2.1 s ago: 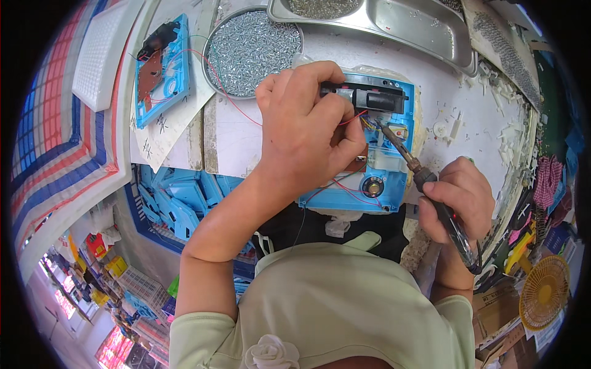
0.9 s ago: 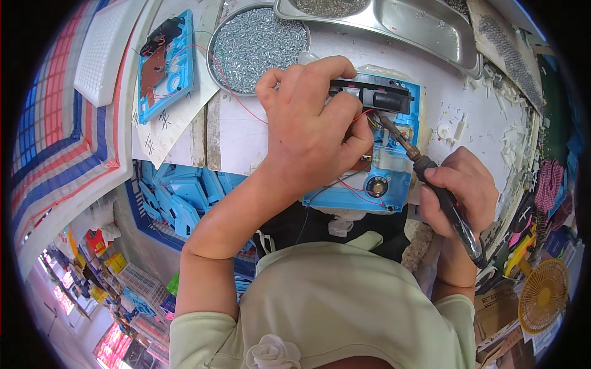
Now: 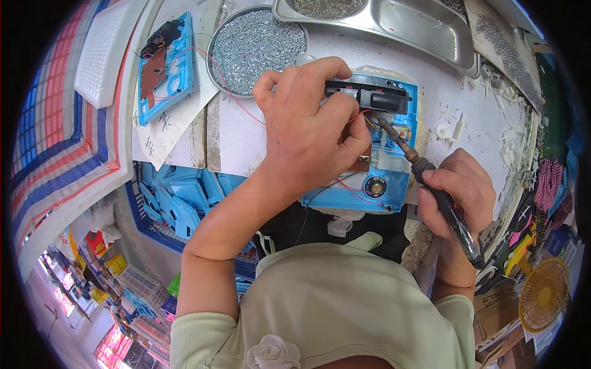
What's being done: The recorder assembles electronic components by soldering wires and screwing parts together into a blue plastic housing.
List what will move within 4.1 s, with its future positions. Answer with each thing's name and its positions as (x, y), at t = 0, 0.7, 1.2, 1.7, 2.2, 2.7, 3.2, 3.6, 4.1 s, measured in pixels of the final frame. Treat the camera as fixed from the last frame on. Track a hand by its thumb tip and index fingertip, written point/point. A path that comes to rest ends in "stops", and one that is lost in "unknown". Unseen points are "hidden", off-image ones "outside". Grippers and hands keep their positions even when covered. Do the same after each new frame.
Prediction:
black soldering iron: (430, 178) (435, 182) (428, 178) (428, 176) (432, 182) (438, 188) (428, 179) stops
right hand: (416, 185)/(427, 172) (421, 187)/(434, 173) (415, 183)/(424, 171) (413, 182)/(424, 168) (418, 188)/(430, 176) (425, 192)/(439, 180) (416, 183)/(423, 169) (413, 181)/(424, 167) (415, 186)/(426, 173)

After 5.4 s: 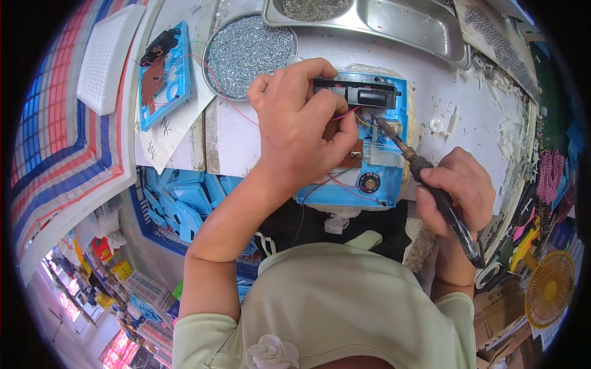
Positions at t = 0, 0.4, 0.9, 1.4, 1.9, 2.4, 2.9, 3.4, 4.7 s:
black soldering iron: (428, 177) (431, 176) (437, 178) (419, 172) (417, 170) (419, 168) (420, 168) (418, 169) (437, 181)
right hand: (414, 183)/(426, 170) (417, 181)/(428, 169) (421, 184)/(435, 170) (407, 176)/(414, 162) (405, 175)/(412, 160) (405, 173)/(415, 157) (407, 173)/(417, 157) (407, 178)/(415, 160) (428, 188)/(441, 175)

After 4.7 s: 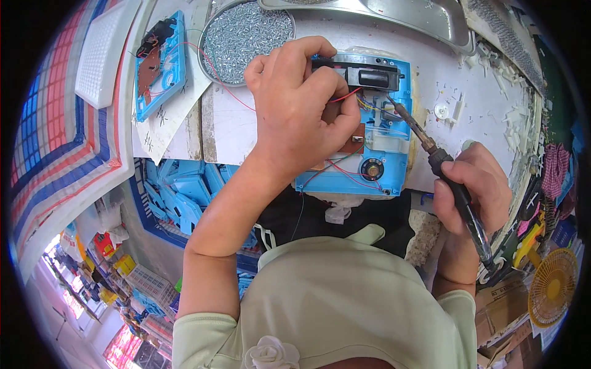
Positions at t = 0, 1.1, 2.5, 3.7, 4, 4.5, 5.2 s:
black soldering iron: (443, 168) (435, 107) (442, 211) (448, 211) (456, 211) (453, 208) (475, 216)
thin red speaker wire: (345, 173) (377, 129) (367, 162) (374, 163) stops
left hand: (342, 99)/(337, 94) (365, 130)/(361, 128) (359, 156)/(369, 149) (357, 163)/(368, 156) stops
right hand: (434, 175)/(448, 162) (391, 125)/(398, 86) (430, 210)/(433, 200) (432, 209)/(438, 197) (439, 208)/(444, 192) (435, 208)/(441, 192) (464, 217)/(472, 198)

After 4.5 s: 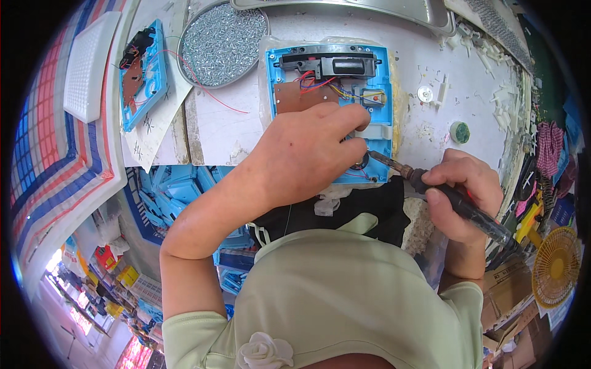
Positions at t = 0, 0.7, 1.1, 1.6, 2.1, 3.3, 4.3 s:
black soldering iron: (440, 191) (466, 198) (485, 201) (504, 214) (538, 257) (556, 199) (556, 199)
left hand: (343, 155)/(349, 148) (342, 155)/(348, 147) (344, 168)/(366, 158) (345, 169)/(362, 155) (318, 152)/(333, 133) (321, 97)/(317, 87) (341, 113)/(355, 95)
right hand: (425, 193)/(429, 176) (456, 201)/(463, 180) (482, 205)/(488, 185) (505, 213)/(509, 201) (544, 255)/(543, 256) (477, 156)/(487, 124) (382, 98)/(397, 97)

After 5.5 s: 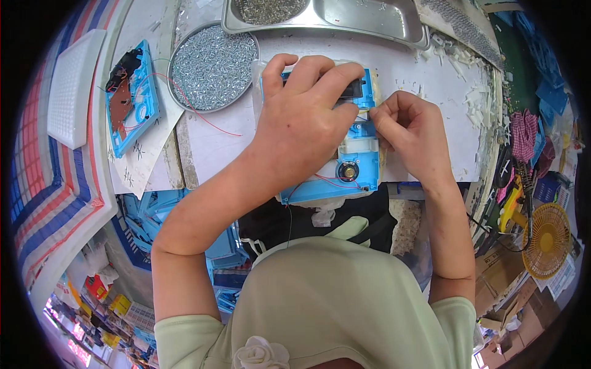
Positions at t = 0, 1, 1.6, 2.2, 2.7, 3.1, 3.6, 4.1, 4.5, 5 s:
blue plastic cover plate: hidden hidden hidden hidden hidden hidden hidden (320, 72) (347, 128) (327, 131)
left hand: (341, 123)/(348, 112) (345, 114)/(349, 109) (341, 113)/(345, 110) (349, 105)/(361, 98) (346, 107)/(355, 99) (340, 119)/(351, 111) (352, 104)/(365, 93) (302, 81)/(311, 63) (322, 147)/(285, 79) (301, 150)/(273, 100)
right hand: (369, 115)/(376, 122) (366, 117)/(374, 121) (364, 119)/(371, 122) (452, 168)/(456, 162) (547, 130)/(550, 131) (526, 118)/(529, 121) unknown

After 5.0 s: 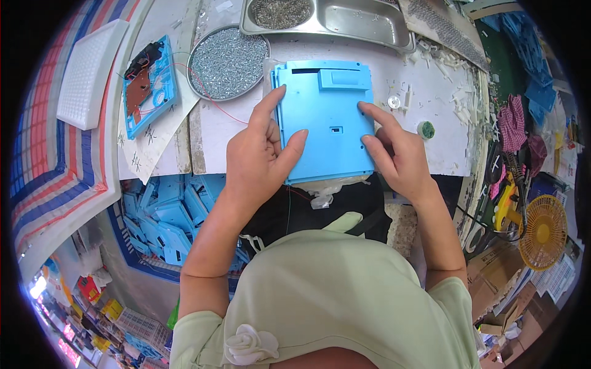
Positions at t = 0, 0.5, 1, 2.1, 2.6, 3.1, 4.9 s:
left hand: (302, 137)/(278, 92) (294, 139)/(270, 101) (263, 128)/(263, 111) (279, 89)/(267, 94) (285, 90)/(266, 93) (224, 72)/(219, 69) (235, 73)/(228, 67)
right hand: (365, 141)/(363, 107) (361, 150)/(358, 115) (369, 147)/(358, 120) (364, 64)/(363, 63) (357, 72)/(362, 72) (253, 55)/(248, 49) (471, 32)/(473, 22)

